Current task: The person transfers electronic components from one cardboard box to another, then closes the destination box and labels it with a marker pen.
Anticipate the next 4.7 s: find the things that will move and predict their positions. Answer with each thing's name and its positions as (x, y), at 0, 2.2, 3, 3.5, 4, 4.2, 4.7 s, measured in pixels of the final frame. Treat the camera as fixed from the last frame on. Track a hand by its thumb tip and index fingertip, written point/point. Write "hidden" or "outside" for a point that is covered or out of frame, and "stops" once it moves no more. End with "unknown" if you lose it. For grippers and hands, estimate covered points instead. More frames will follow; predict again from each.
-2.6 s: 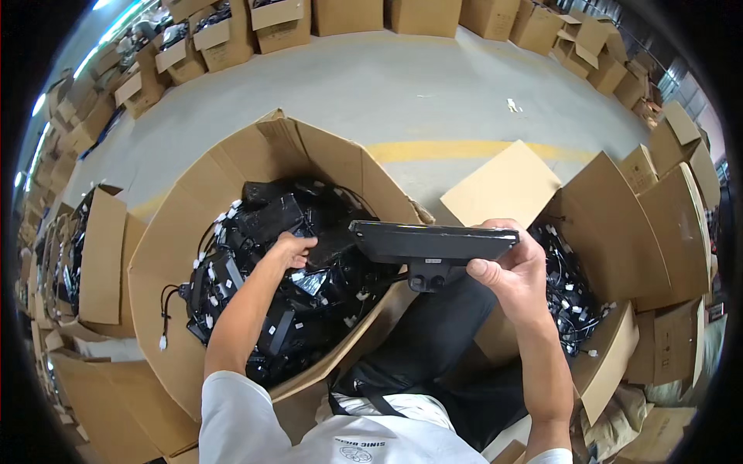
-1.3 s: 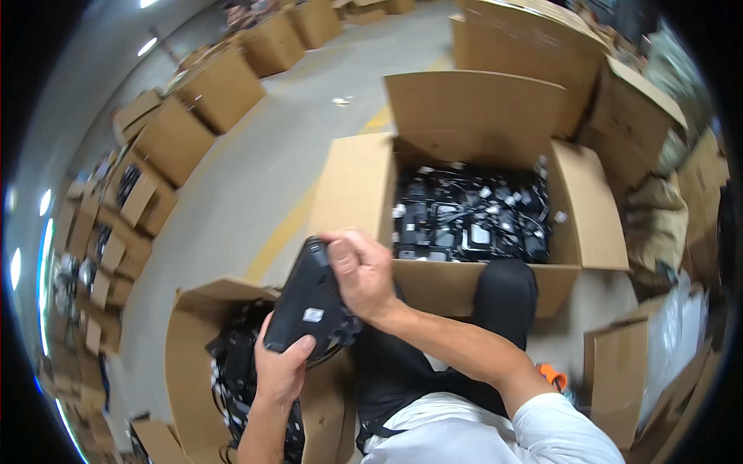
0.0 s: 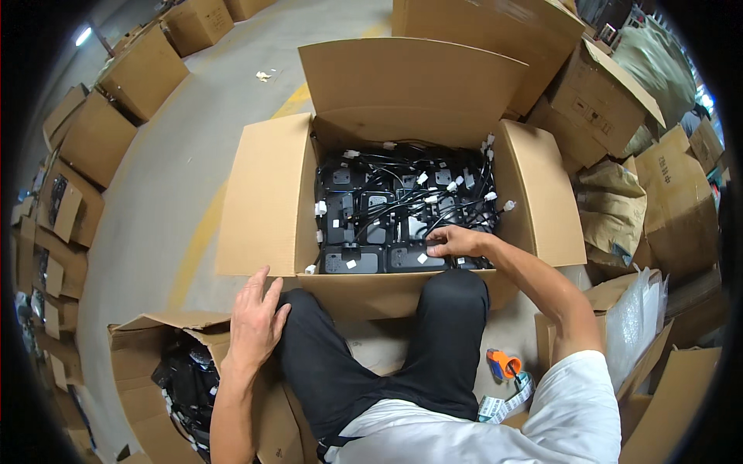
black display unit with cable: hidden hidden (181, 351) (161, 384) (207, 384) (181, 377) (159, 340)
black display unit with cable: hidden hidden hidden (179, 340) (215, 408) (224, 395) (195, 371)
left hand: (283, 307)/(277, 281) (238, 307)/(231, 299) (165, 358)/(162, 348) (129, 397)/(134, 368) (181, 350)/(204, 356) (208, 401)/(216, 359) (190, 411)/(132, 375)
right hand: (428, 255)/(425, 245) (453, 246)/(460, 237) (445, 222)/(446, 217) (188, 361)/(180, 350) (220, 403)/(195, 374) (234, 402)/(204, 362) (216, 342)/(206, 292)

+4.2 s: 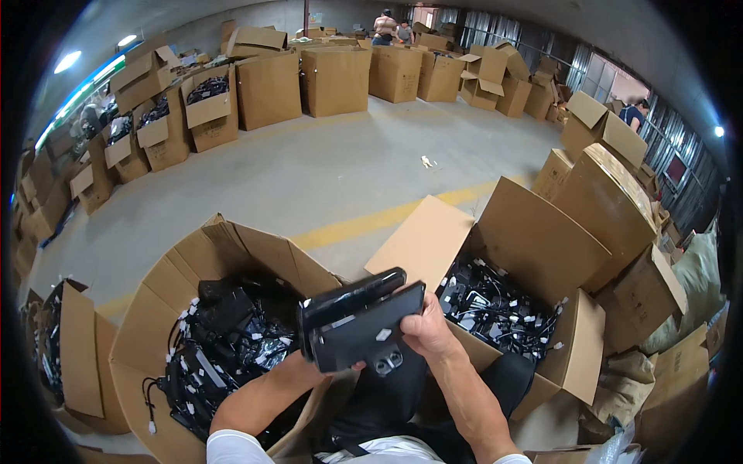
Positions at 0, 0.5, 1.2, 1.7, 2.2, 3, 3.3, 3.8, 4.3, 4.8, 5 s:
black display unit with cable: (348, 297) (381, 262) (502, 322) hidden hidden hidden hidden hidden hidden hidden hidden
black display unit with cable: (369, 332) (384, 300) (505, 301) (547, 348) (523, 365) (525, 366) (523, 370) stops
left hand: (351, 328)/(380, 307) (375, 315)/(336, 260) (477, 317)/(494, 280) (453, 316)/(481, 298) (452, 331)/(471, 318) (440, 340)/(458, 323) (447, 341)/(465, 324) (453, 342)/(472, 324) (446, 346)/(463, 329) (443, 350)/(458, 331) (444, 352)/(456, 336)
right hand: (410, 330)/(386, 300) (420, 292)/(407, 267) (535, 284)/(509, 280) (544, 349)/(542, 353) (517, 379)/(526, 369) (515, 370)/(513, 381) (521, 387)/(522, 385) (512, 391)/(518, 375) (531, 347)/(535, 349) (509, 293)/(517, 290) (478, 256)/(488, 245)

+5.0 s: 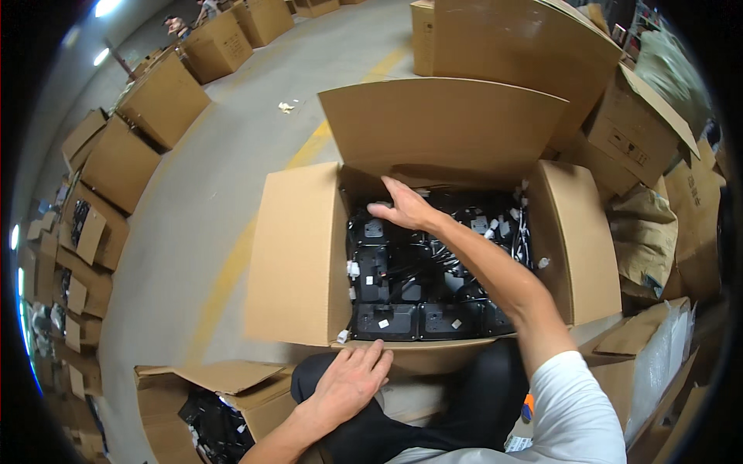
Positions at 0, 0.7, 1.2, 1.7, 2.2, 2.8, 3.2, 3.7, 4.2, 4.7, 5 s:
black display unit with cable: hidden (184, 440) (204, 414) outside (261, 383) (303, 397) outside (350, 455) hidden hidden hidden
black display unit with cable: hidden hidden hidden hidden hidden (213, 419) outside (343, 437) (371, 431) (432, 397) (443, 361)
left hand: (385, 379)/(389, 352) (219, 380)/(203, 364) (226, 410)/(194, 399) (248, 440)/(182, 421) (312, 374)/(307, 378) (211, 415)/(212, 411) (254, 457)/(236, 416) (272, 427)/(273, 402) (268, 403)/(309, 384) (423, 394)/(391, 338) (383, 385)/(374, 342)
right hand: (373, 205)/(381, 177) (421, 300)/(411, 278) (426, 312)/(425, 298) (238, 435)/(226, 409) (355, 330)/(348, 308) (373, 351)/(362, 326) (301, 384)/(295, 385) (352, 442)/(354, 381) (376, 419)/(398, 377) (442, 394)/(441, 347) (508, 427)/(534, 354)

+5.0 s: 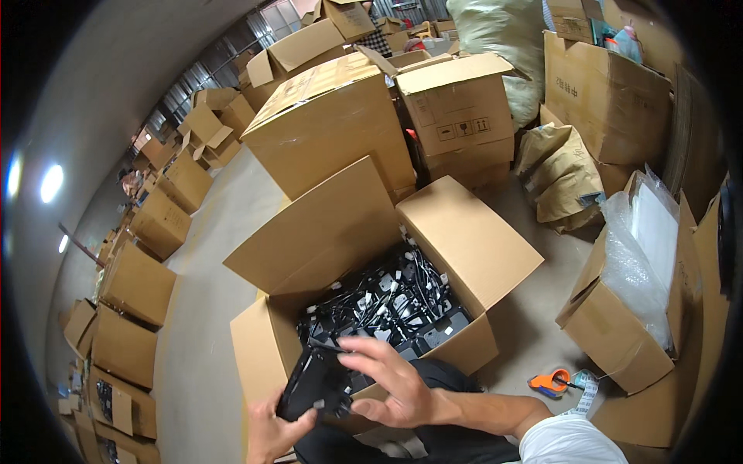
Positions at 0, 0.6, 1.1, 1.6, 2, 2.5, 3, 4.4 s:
black display unit with cable: (315, 383) (369, 258) (400, 248) stops
left hand: (313, 415)/(297, 391) (367, 268)/(371, 271) (399, 250)/(405, 260) (402, 249)/(401, 257) (400, 246)/(383, 262) (181, 449)/(187, 446) outside outside
right hand: (355, 411)/(347, 357) (405, 320)/(424, 286) (423, 322)/(427, 310) (421, 322)/(424, 315) (423, 321)/(425, 314) (444, 297)/(448, 294) (435, 309)/(445, 314) (248, 454)/(240, 436)

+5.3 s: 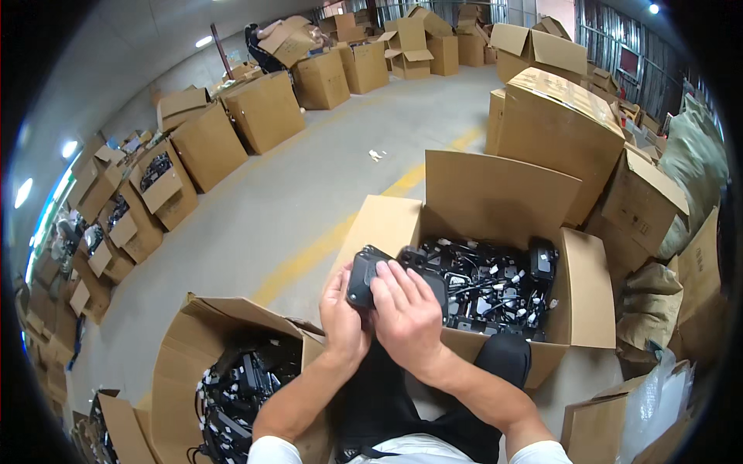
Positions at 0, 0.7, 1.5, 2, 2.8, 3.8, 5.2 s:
black display unit with cable: (392, 284) (439, 334) (488, 295) (492, 261) (509, 254) (513, 253) (515, 261)
left hand: (340, 271)/(355, 260) (403, 295)/(413, 291) (479, 314)/(460, 292) (479, 269)/(474, 268) (505, 260)/(499, 260) (510, 264)/(506, 259) (243, 365)/(224, 352)
right hand: (385, 296)/(387, 274) (490, 322)/(497, 316) (512, 314)/(491, 308) (556, 287)/(551, 280) (534, 311)/(537, 307) (525, 318)/(530, 311) (540, 324)/(543, 321)

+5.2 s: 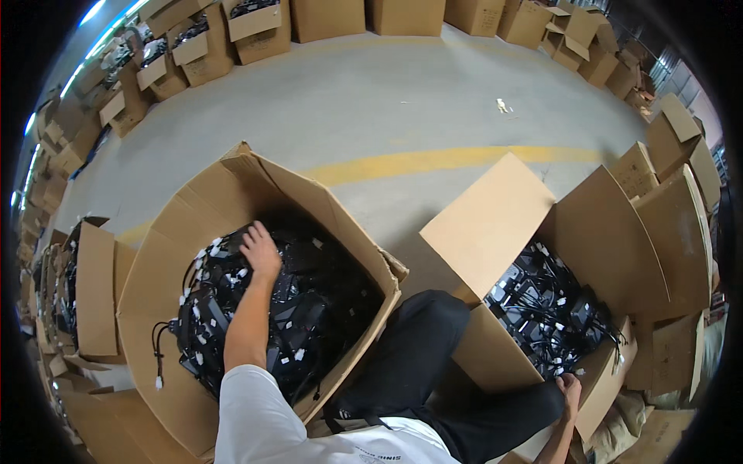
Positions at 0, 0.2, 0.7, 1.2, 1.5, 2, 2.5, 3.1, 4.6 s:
black display unit with cable: hidden (254, 226) (223, 228) (436, 285) (544, 273) (448, 278) (454, 280) (571, 308) (573, 283)
black display unit with cable: hidden hidden hidden hidden (265, 295) (198, 267) hidden hidden hidden
left hand: (267, 246)/(255, 222) (252, 235)/(241, 216) (227, 233)/(221, 219) (315, 281)/(313, 248) (266, 311)/(261, 275) (196, 283)/(193, 260) (460, 348)/(447, 286) (582, 356)/(574, 306) (251, 205)/(250, 206)
right hand: (559, 379)/(562, 377) (563, 381)/(563, 379) (566, 330)/(567, 330) (451, 300)/(448, 285) (568, 278)/(545, 274) (488, 285)/(468, 272) (476, 310)/(463, 286) (556, 365)/(575, 300) (547, 332)/(557, 310)

